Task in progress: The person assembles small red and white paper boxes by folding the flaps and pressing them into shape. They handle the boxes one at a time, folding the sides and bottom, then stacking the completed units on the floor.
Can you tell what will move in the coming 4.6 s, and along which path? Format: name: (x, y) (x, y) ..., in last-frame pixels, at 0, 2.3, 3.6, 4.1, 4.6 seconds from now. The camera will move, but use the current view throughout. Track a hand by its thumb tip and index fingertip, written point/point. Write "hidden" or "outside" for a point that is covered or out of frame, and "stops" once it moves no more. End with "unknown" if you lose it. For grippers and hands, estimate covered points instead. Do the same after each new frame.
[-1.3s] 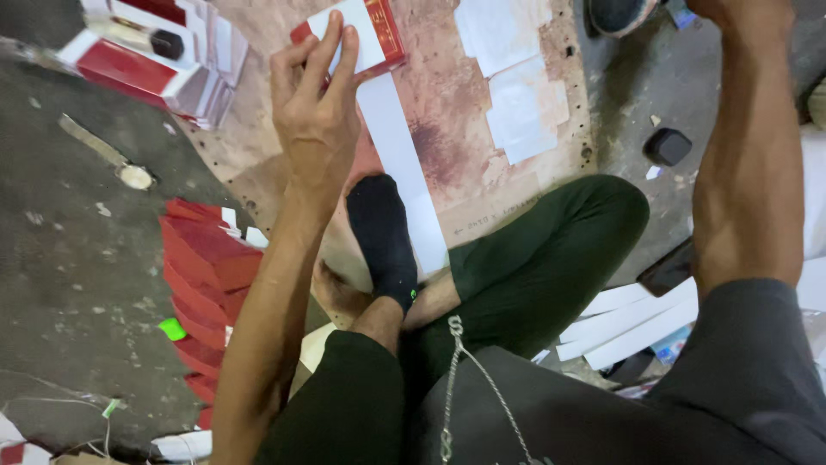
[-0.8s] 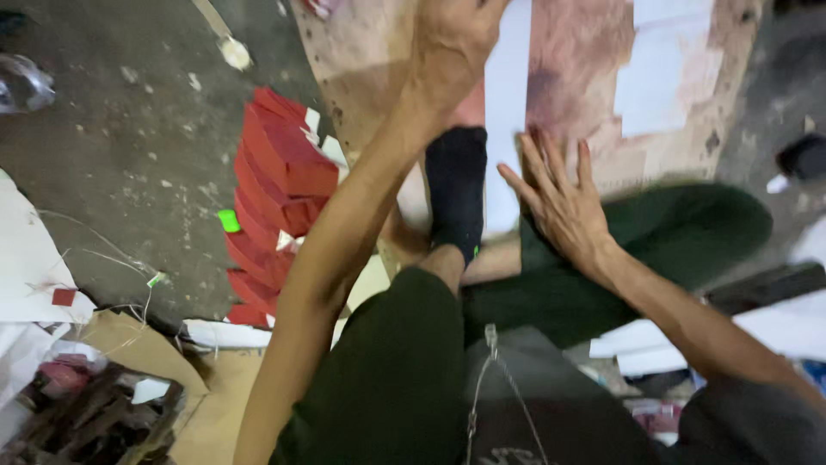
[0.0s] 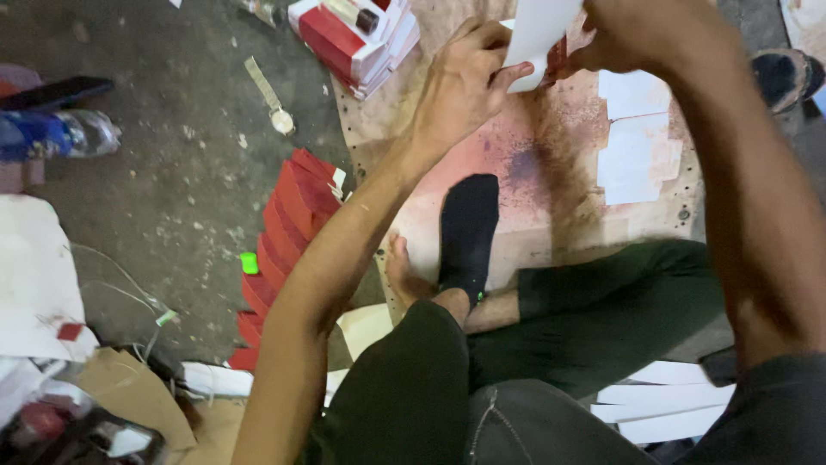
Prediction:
bundle of red paper boxes: (549, 58) (530, 124) (523, 142) (526, 145) (534, 127)
long white paper strip: (539, 36) (520, 134) (514, 127) (515, 135) (531, 123)
left hand: (523, 67)/(523, 46) (522, 173)/(524, 82) (515, 178)/(486, 85) (509, 178)/(520, 102) (501, 164)/(526, 129)
right hand: (557, 75)/(567, 16) (729, 74)/outside (517, 92)/(520, 83) outside (682, 86)/(718, 38)

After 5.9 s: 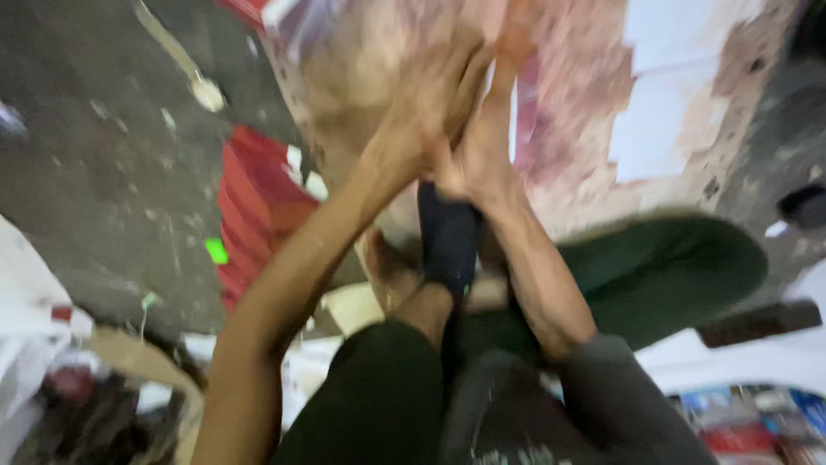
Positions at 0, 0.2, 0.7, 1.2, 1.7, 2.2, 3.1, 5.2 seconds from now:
bundle of red paper boxes: (514, 110) (525, 119) (488, 141) (528, 68) (499, 24) (485, 78) (466, 135) (462, 103)
long white paper strip: (508, 110) (502, 95) (485, 141) (485, 120) (484, 100) (484, 81) (468, 131) (462, 111)
left hand: (480, 127)/(487, 65) (495, 113)/(501, 50) (498, 169)/(497, 72) (510, 107)/(481, 41) (471, 124)/(428, 61) (451, 123)/(430, 95) (441, 112)/(416, 111) (423, 126)/(406, 99)
right hand: (421, 132)/(499, 53) (425, 136)/(485, 67) (474, 171)/(517, 133) (549, 110)/(582, 63) (520, 81)/(547, 49) (507, 117)/(530, 96) (499, 123)/(531, 91) unknown

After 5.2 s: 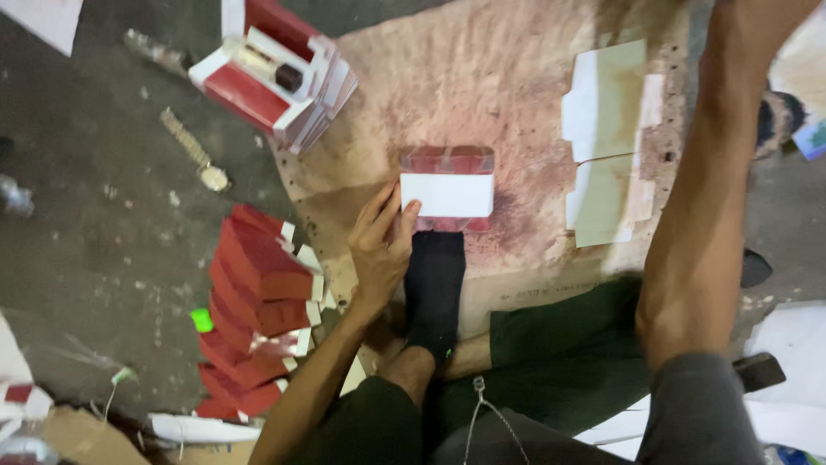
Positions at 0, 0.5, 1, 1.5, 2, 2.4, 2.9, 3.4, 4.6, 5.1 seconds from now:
bundle of red paper boxes: (447, 189) (458, 202) (448, 196) (451, 193) (450, 189) (451, 187) (442, 191) (427, 181) outside outside
long white paper strip: (447, 195) (457, 208) (448, 201) (451, 197) (449, 194) (445, 189) (402, 195) (399, 187) outside hidden
red and gold printed label: hidden (525, 64) (525, 64) (525, 64) (525, 64) (460, 219) (442, 195) (421, 185) outside outside
left hand: (414, 207)/(400, 185) (418, 214)/(405, 194) (415, 214)/(403, 193) (417, 207)/(404, 186) (419, 206)/(405, 189) (393, 190)/(399, 179) (424, 198)/(399, 192) (418, 202)/(399, 191) outside outside

